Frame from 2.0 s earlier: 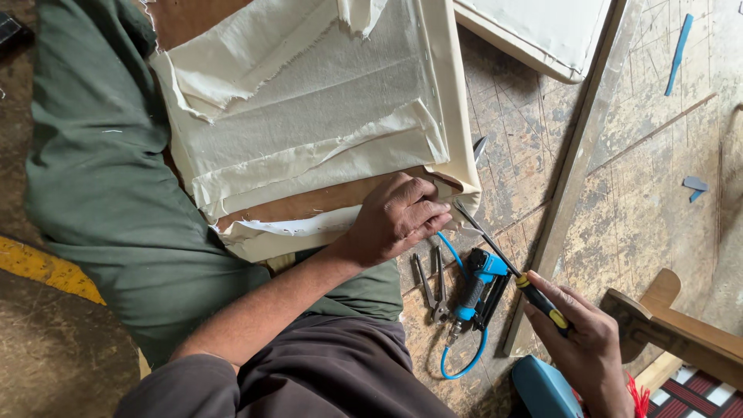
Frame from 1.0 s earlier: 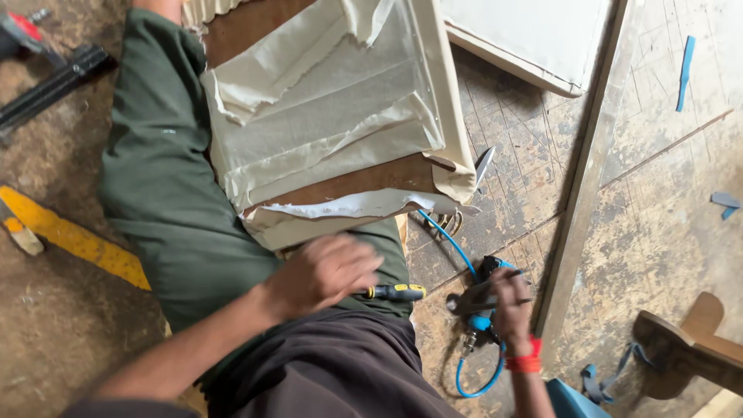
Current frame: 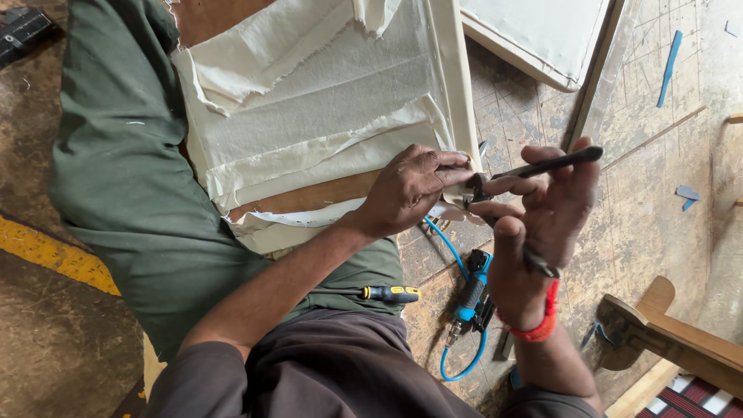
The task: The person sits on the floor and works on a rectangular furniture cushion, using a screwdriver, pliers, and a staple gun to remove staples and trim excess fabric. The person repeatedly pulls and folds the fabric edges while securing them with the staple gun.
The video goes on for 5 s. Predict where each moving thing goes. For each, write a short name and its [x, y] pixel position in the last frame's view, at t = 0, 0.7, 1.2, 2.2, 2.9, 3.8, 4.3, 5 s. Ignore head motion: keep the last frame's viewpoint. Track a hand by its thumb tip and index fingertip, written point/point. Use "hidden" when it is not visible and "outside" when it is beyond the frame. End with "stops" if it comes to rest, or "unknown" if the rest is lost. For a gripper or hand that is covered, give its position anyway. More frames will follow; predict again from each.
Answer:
cream cushion with wooden backing and loose fabric: [325, 102] [312, 104] [315, 103] [350, 110] [328, 112] [327, 102] [329, 100] [341, 94]
black and yellow screwdriver: [368, 293] [368, 293] [368, 293] [352, 299] [522, 278] [517, 267] [493, 278] [497, 252]
dark metal pincers: [528, 207] [500, 220] [560, 197] [412, 287] stops
left hand: [444, 187]/[471, 174] [440, 185]/[468, 166] [439, 189]/[455, 163] [448, 212]/[449, 190] [429, 218]/[428, 203] [497, 103]/[489, 78] [466, 69]/[431, 77] [466, 79]/[433, 83]
right hand: [508, 216]/[587, 158] [490, 213]/[499, 194] [689, 163]/[639, 165] [375, 325]/[373, 295] [533, 310]/[538, 284] [540, 317]/[519, 275] [498, 300]/[502, 268] [511, 271]/[515, 263]

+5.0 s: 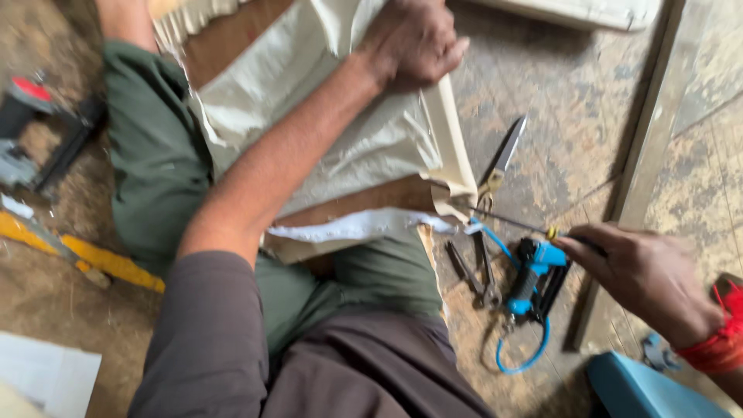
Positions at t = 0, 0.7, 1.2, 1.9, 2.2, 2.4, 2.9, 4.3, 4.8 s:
cream cushion with wooden backing and loose fabric: [319, 110] [325, 99] [333, 123] [332, 137] [324, 146] [327, 157] [298, 196] [319, 173] [330, 164]
black and yellow screwdriver: [551, 233] [541, 253] [544, 251] [545, 256] [527, 242] [507, 252] [457, 295] [445, 291] [445, 291]
left hand: [460, 44]/[425, 61] [484, 36]/[459, 26] [451, 220]/[458, 216] [450, 230]/[454, 228] [449, 232]/[452, 230] [451, 239]/[452, 234] [409, 305]/[427, 284] [446, 209]/[423, 202] [437, 225]/[431, 222]
right hand: [567, 257]/[577, 244] [540, 270]/[556, 249] [542, 265]/[546, 259] [550, 251]/[550, 280] [532, 238]/[529, 259] [520, 246]/[505, 268] [466, 290]/[463, 307] [491, 215]/[461, 175] [487, 211]/[460, 169]

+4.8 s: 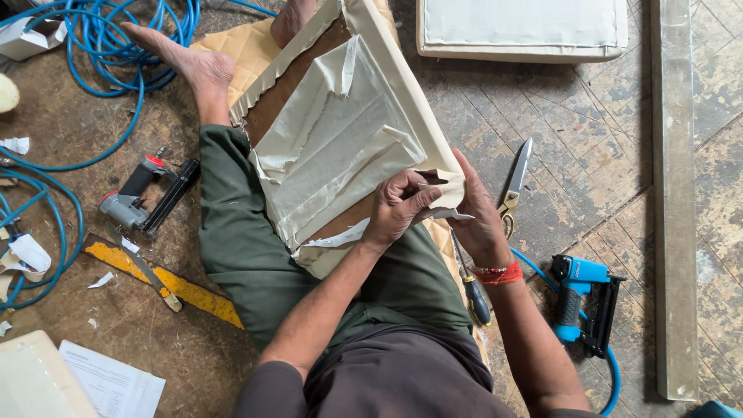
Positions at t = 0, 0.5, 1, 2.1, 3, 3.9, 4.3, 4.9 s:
cream cushion with wooden backing and loose fabric: [342, 137] [346, 132] [346, 136] [348, 138] [351, 139] [345, 159] stops
left hand: [435, 190]/[432, 191] [476, 191]/[449, 195] [459, 198]/[445, 193] [453, 208]/[439, 206] [453, 209]/[437, 215] [479, 260]/[475, 214] [455, 284]/[459, 262] [409, 285]/[413, 276]
right hand: [476, 172]/[453, 151] [474, 176]/[459, 153] [472, 177]/[454, 158] [502, 228]/[504, 221] [463, 163]/[462, 158] [515, 255]/[515, 253] [508, 306]/[526, 290] [460, 304]/[464, 297]

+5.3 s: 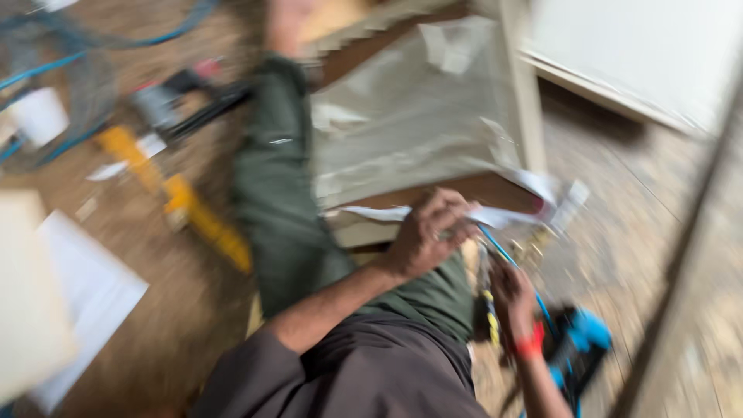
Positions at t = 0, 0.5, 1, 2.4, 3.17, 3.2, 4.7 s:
cream cushion with wooden backing and loose fabric: [418, 110] [418, 110] [418, 110] [576, 162] [603, 150] [611, 146] [543, 138]
dark metal pincers: [530, 357] [530, 357] [530, 357] [530, 357] [585, 361] [583, 362] [708, 299]
left hand: [473, 233]/[474, 206] [254, 168]/[245, 154] [291, 129]/[286, 121] [456, 200]/[455, 198] [466, 197]/[463, 196] [473, 196]/[471, 194] [667, 218]/[663, 211]
right hand: [491, 276]/[497, 275] [489, 294]/[494, 291] [477, 290]/[507, 274] [533, 377]/[550, 383] [587, 374]/[636, 374] [588, 375]/[638, 373] [668, 277]/[702, 207]

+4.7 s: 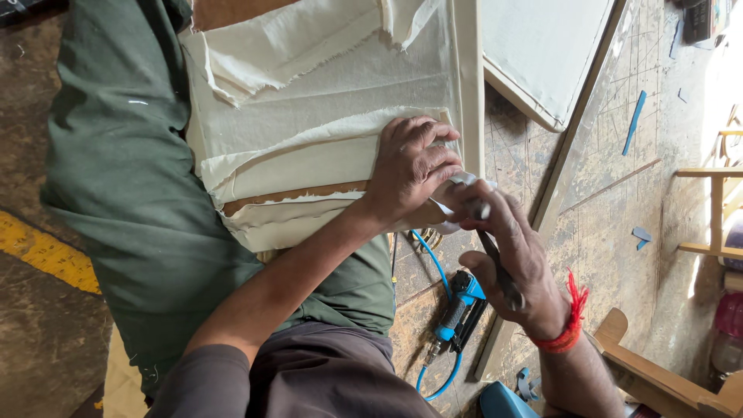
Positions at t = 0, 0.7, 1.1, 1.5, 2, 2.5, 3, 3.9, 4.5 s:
cream cushion with wooden backing and loose fabric: [337, 99] [340, 93] [346, 98] [336, 98] [334, 97] [338, 87] [383, 102] [402, 95] [409, 103]
dark metal pincers: [493, 255] [550, 166] [566, 224] [521, 220] [496, 223] [456, 138] [443, 313] stops
left hand: [456, 171]/[453, 165] [445, 167]/[455, 159] [456, 198]/[457, 180] [447, 196]/[458, 190] [440, 205]/[454, 199] [403, 155]/[424, 127] [463, 258]/[459, 244] [477, 217]/[527, 202] [498, 215]/[488, 202]
right hand: [469, 259]/[487, 185] [644, 111]/[600, 116] [693, 261]/[626, 168] [571, 259]/[525, 149] [489, 205]/[469, 193] [495, 39]/[471, 70] [427, 302]/[426, 294] [486, 245]/[490, 227] [478, 245]/[486, 242]

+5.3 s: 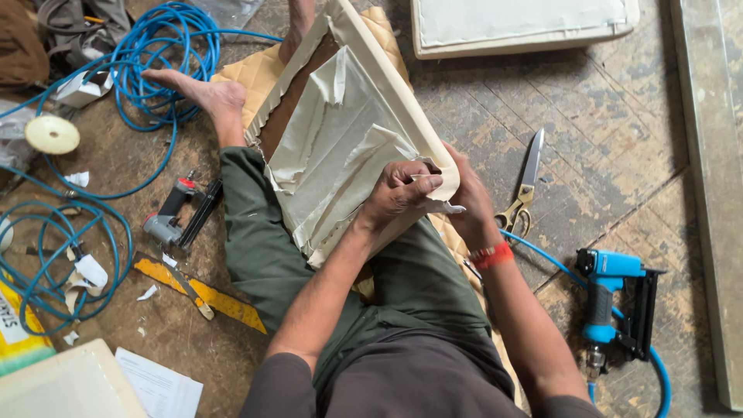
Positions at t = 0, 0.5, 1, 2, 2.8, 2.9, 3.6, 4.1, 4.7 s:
cream cushion with wooden backing and loose fabric: [342, 139] [330, 190] [311, 208] [311, 165] [308, 170] [300, 166] [332, 163] [345, 159] [358, 151]
left hand: [437, 179]/[427, 199] [399, 273]/[382, 279] [390, 284]/[382, 297] [342, 232]/[331, 223] [350, 205]/[340, 209] [356, 222]/[347, 221] [418, 260]/[396, 249] [416, 241]/[405, 246] [416, 223]/[412, 227]
right hand: [464, 158]/[437, 145] [431, 224]/[402, 214] [413, 290]/[415, 270] [401, 238]/[404, 232] [404, 235]/[403, 234] [403, 237]/[402, 235] [418, 259]/[416, 254] [417, 190]/[399, 190] [412, 180]/[393, 176]

